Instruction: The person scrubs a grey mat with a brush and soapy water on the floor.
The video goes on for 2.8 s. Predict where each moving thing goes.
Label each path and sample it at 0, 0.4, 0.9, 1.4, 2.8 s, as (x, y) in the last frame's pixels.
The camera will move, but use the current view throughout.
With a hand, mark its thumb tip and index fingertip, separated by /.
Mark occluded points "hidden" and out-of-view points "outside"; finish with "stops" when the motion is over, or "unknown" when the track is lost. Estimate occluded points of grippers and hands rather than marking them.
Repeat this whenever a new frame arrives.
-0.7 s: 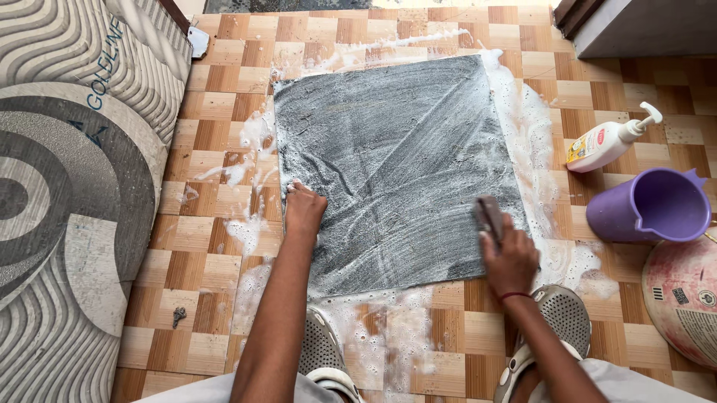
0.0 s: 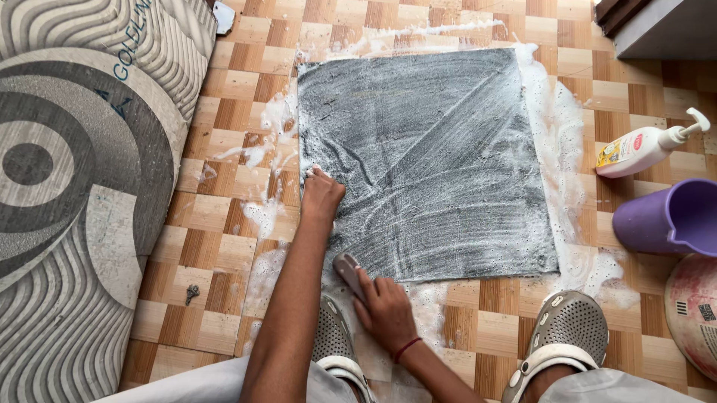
brown scrub brush with white bristles: (352, 278) (560, 213) (466, 239) (430, 247) (430, 247)
purple plastic mug: (670, 218) (670, 218) (670, 218) (670, 218) outside
left hand: (318, 196)/(325, 190) (321, 200)/(324, 185) (322, 207)/(325, 190) (333, 198)/(331, 195) outside
right hand: (359, 295)/(365, 266) (543, 228)/(574, 213) (467, 257)/(491, 229) (627, 180)/(638, 175) outside

